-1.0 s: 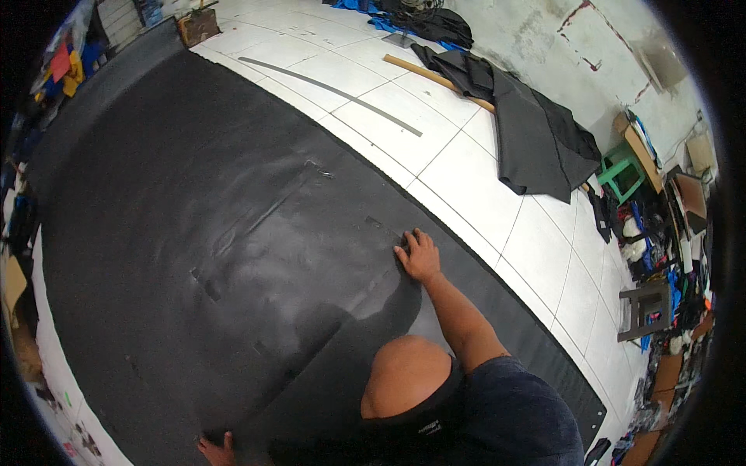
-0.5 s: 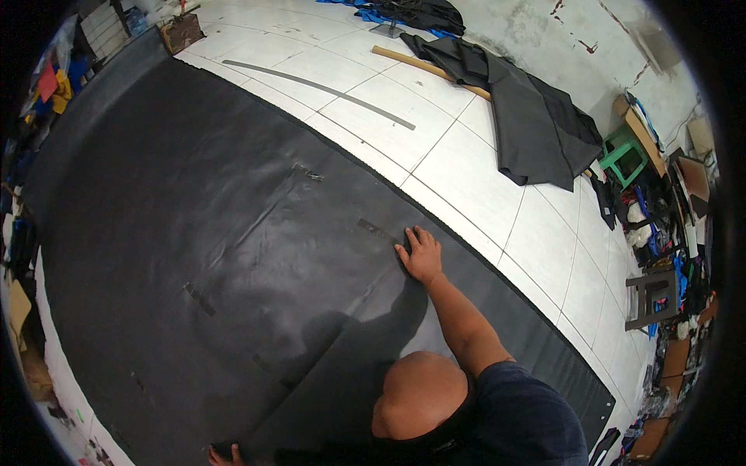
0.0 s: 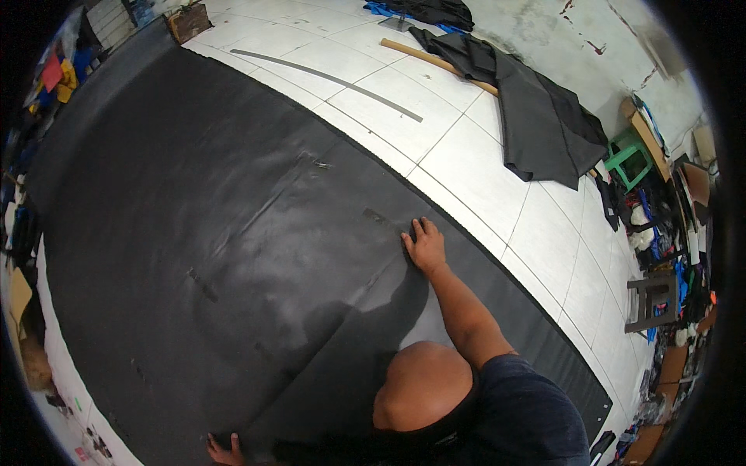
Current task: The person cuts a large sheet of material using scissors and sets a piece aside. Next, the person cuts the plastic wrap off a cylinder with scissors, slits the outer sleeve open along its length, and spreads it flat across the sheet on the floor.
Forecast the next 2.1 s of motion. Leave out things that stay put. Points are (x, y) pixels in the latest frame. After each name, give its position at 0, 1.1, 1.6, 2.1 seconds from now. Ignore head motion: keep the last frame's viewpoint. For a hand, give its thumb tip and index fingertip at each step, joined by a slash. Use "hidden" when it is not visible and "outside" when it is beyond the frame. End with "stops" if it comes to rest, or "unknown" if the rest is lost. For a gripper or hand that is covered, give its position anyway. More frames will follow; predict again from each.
black slit-open sleeve sheet: (344, 367) (333, 382) (315, 399) (321, 388)
left hand: (230, 434)/(204, 433) (241, 431)/(209, 430) (251, 428)/(219, 431) (251, 422)/(218, 418)
right hand: (405, 235)/(417, 220) (412, 224)/(423, 208) (342, 329)/(327, 312) (354, 313)/(334, 298)

